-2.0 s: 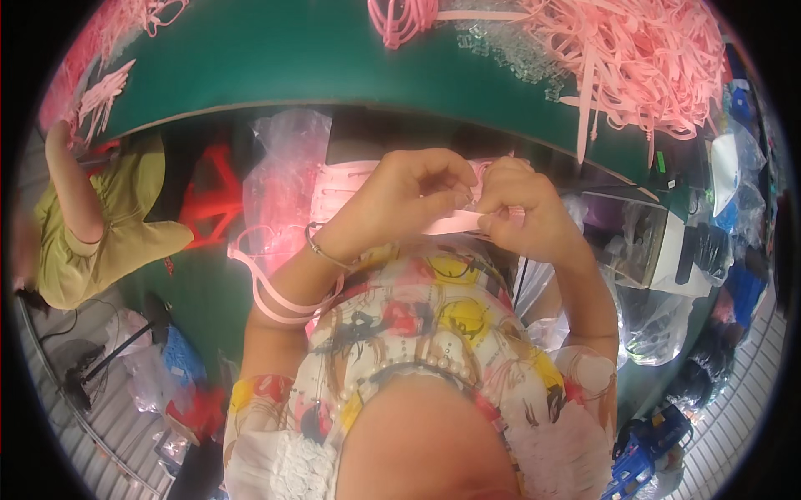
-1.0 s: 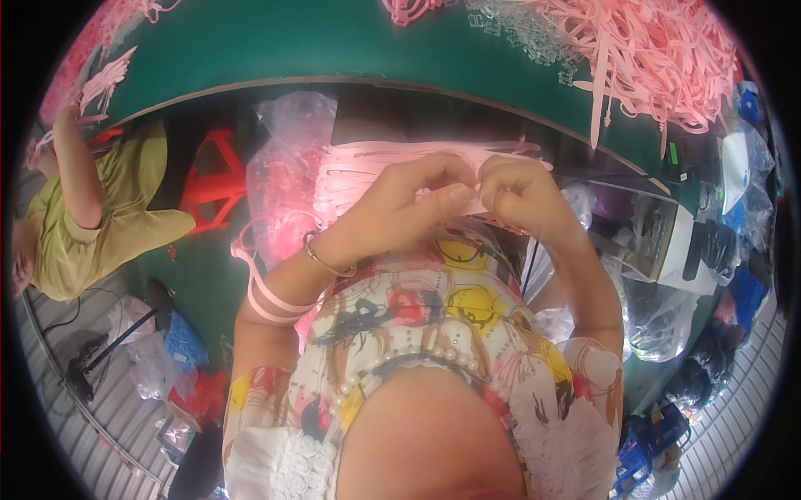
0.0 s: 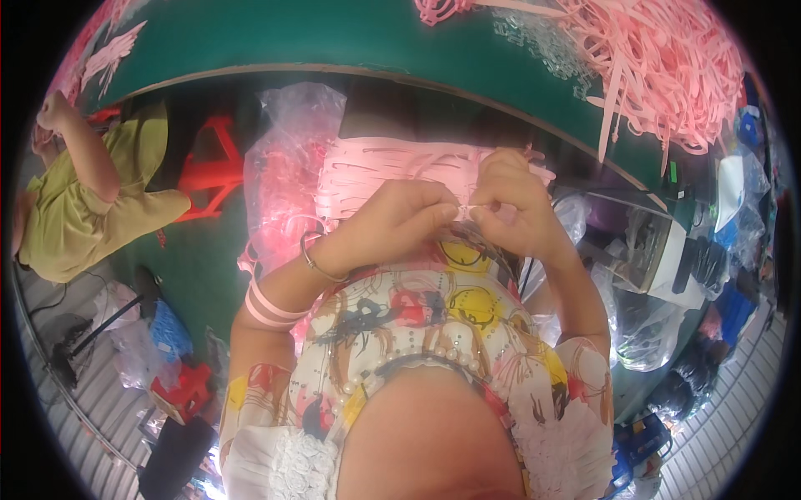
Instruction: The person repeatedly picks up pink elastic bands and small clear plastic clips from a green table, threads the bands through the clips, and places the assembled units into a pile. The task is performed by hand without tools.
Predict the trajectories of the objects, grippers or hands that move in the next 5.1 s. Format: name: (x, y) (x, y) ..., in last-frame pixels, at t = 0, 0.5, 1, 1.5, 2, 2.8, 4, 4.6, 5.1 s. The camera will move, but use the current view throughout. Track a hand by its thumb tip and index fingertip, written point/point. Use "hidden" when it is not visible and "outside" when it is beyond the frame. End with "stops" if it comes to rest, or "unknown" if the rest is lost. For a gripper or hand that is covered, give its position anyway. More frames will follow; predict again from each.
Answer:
pink goggle frame: hidden hidden hidden hidden hidden (315, 121) (239, 255) (239, 234) (239, 221)
flat pink elastic strap: (464, 212) (466, 213) (467, 202) (449, 210) (453, 207) (307, 202) (292, 243) (282, 208) (288, 198)
bunch of pink goggle frames: (442, 9) (442, 9) (442, 9) (442, 9) (442, 9) (442, 9) (442, 9) outside outside
left hand: (453, 211)/(451, 221) (455, 207)/(452, 228) (450, 203)/(450, 203) (445, 208)/(447, 226) (441, 208)/(442, 195) (355, 149)/(377, 129) (397, 62)/(397, 47) (383, 38)/(383, 13) (412, 29)/outside
right hand: (475, 216)/(479, 209) (459, 226)/(461, 202) (460, 212)/(461, 190) (458, 219)/(454, 204) (462, 211)/(455, 198) (316, 210)/(298, 182) (424, 9)/(430, 8) (434, 15)/outside outside

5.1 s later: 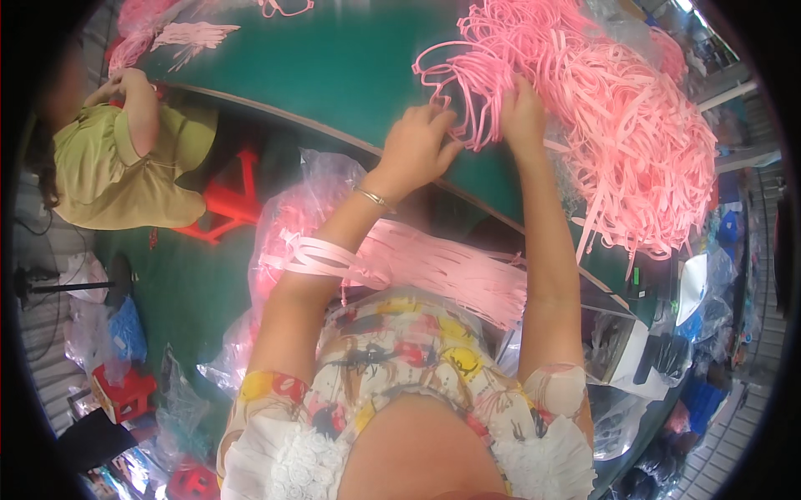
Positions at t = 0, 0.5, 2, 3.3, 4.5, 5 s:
flat pink elastic strap: (323, 249) (317, 271) (326, 195) (311, 195) hidden hidden
bunch of pink goggle frames: (476, 87) (446, 95) (436, 98) (432, 107) (444, 120) (444, 120)
pink goggle frame: hidden hidden hidden (376, 189) (396, 225) (458, 190)
pink goggle frame: hidden hidden hidden (395, 166) (389, 176) (509, 143)
left hand: (457, 144)/(453, 116) (438, 151)/(425, 121) (463, 105)/(463, 76) (455, 90)/(458, 72) (369, 200)/(369, 183) (424, 202)/(429, 180)
right hand: (506, 90)/(513, 73) (487, 98)/(484, 86) (490, 43)/(487, 23) (386, 188)/(378, 196) (362, 233)/(354, 230) (519, 138)/(508, 147)

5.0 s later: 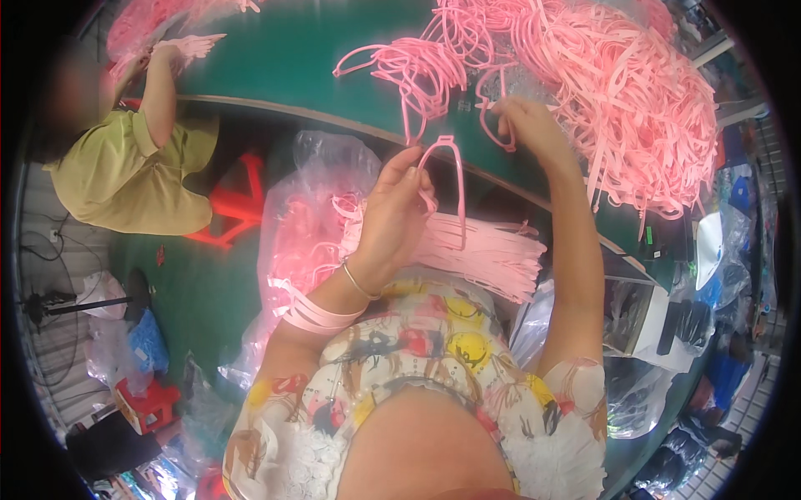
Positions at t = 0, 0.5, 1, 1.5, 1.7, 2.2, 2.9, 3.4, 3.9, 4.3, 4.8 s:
pink goggle frame: (447, 156) (454, 171) (461, 283) (450, 258) (450, 258) (444, 247) (437, 263) (426, 267) (428, 257) (400, 262) (398, 270)
flat pink elastic strap: hidden hidden hidden hidden hidden (506, 262) (460, 254) (448, 253) (443, 246) (428, 240) (429, 245)
left hand: (413, 171)/(417, 150) (428, 184)/(427, 163) (462, 272)/(468, 260) (441, 247)/(446, 244) (444, 249)/(448, 245) (436, 236)/(439, 236) (433, 248)/(444, 248) (421, 250)/(430, 256) (426, 236)/(430, 237) (404, 238)/(409, 244) (410, 252)/(408, 267)
right hand: (504, 100)/(496, 112) (475, 243)/(467, 240) (522, 255)/(523, 243) (499, 279)/(502, 269) (498, 278)/(501, 270) (514, 260)/(513, 254) (470, 249)/(461, 255) (455, 245)/(447, 253) (441, 260)/(450, 247) (445, 231)/(443, 236) (446, 244)/(448, 242)

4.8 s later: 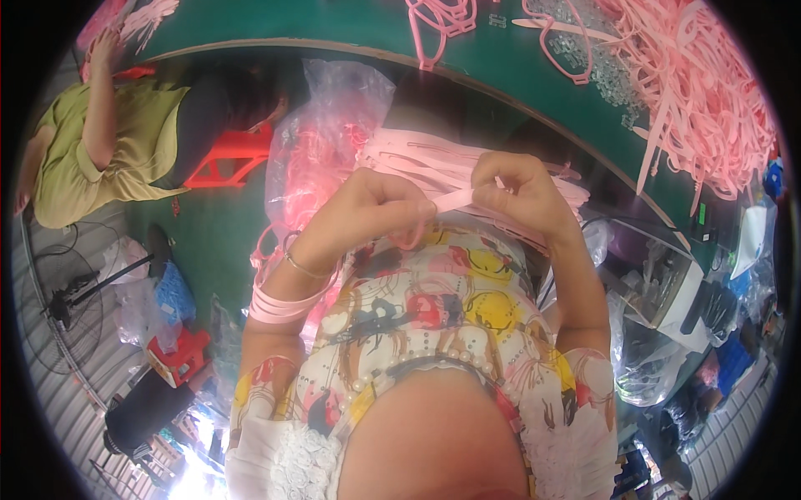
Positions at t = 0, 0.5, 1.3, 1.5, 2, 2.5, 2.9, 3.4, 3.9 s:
flat pink elastic strap: (453, 200) (456, 193) (453, 208) (467, 218) (471, 224) (473, 218) (458, 219) (447, 230) (460, 214)
small clear plastic clip: hidden hidden hidden hidden hidden (605, 88) (449, 198) (438, 213) hidden
left hand: (428, 212)/(425, 227) (421, 204)/(421, 216) (419, 224)/(422, 234) (438, 230)/(439, 237) (444, 233)/(443, 242) (446, 229)/(445, 238) (442, 224)/(441, 232) (419, 231)/(428, 237) (428, 222)/(441, 203)
right hand: (474, 198)/(477, 195) (486, 184)/(477, 175) (484, 192)/(477, 178) (585, 111)/(590, 98) (598, 87)/(602, 80) (609, 96)/(603, 86) (457, 197)/(450, 188) (454, 217)/(446, 208) (462, 187)/(456, 194)

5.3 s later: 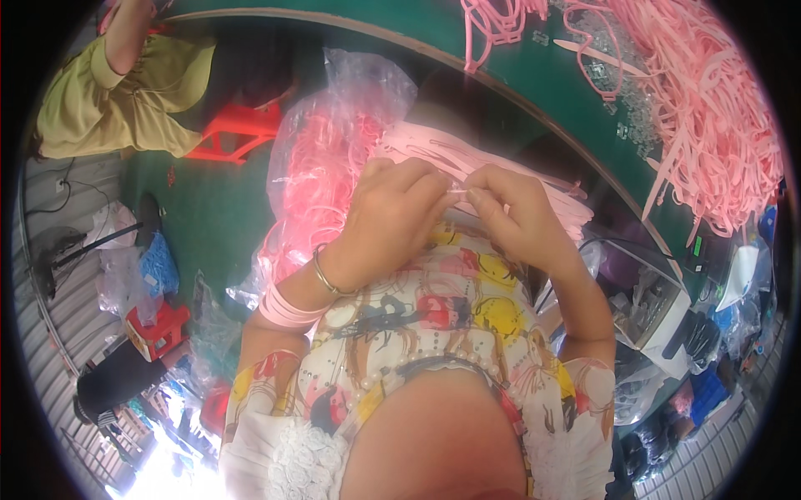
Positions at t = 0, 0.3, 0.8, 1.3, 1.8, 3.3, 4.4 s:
pink goggle frame: hidden hidden hidden (396, 164) (417, 225) (512, 121) (525, 178)
flat pink elastic strap: (461, 200) (457, 199) (456, 202) (462, 217) (437, 190) (416, 115) (488, 157)
small clear plastic clip: (457, 190) (456, 192) (459, 206) (461, 220) (440, 200) hidden hidden
left hand: (444, 201)/(444, 187) (443, 205)/(447, 191) (444, 207)/(443, 200) (453, 232)/(452, 219) (432, 188)/(433, 211) (428, 112)/(462, 127) (483, 165)/(497, 147)
right hand: (474, 198)/(472, 197) (470, 190)/(468, 204) (469, 195)/(467, 204) (462, 198)/(462, 210) (447, 193)/(451, 187) (554, 222)/(531, 212) (502, 216)/(541, 147)

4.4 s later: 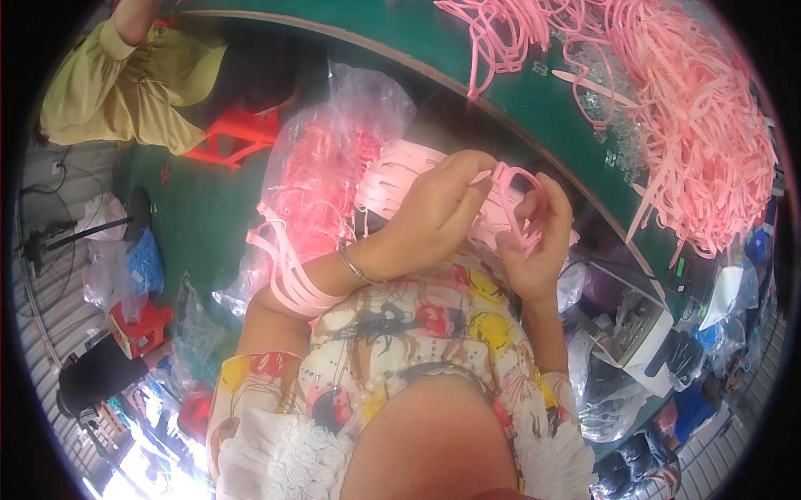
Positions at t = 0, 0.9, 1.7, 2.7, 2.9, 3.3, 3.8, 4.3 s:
pink goggle frame: (516, 200) (499, 216) (576, 234) hidden hidden hidden hidden hidden
flat pink elastic strap: (482, 179) (497, 221) (543, 218) (517, 238) (516, 239) (516, 238) (525, 232) (528, 235)
left hand: (477, 186)/(491, 169) (488, 188)/(498, 177) (513, 211)/(510, 218) (499, 207)/(494, 215) (499, 209)/(496, 215) (505, 213)/(503, 213) (584, 145)/(593, 138) (561, 168)/(570, 157)
right hand: (492, 235)/(533, 171) (474, 215)/(499, 159) (554, 246)/(564, 208) (541, 252)/(538, 259) (541, 257)/(539, 264) (538, 260)/(537, 265) (541, 254)/(545, 257) (546, 255)/(549, 259)

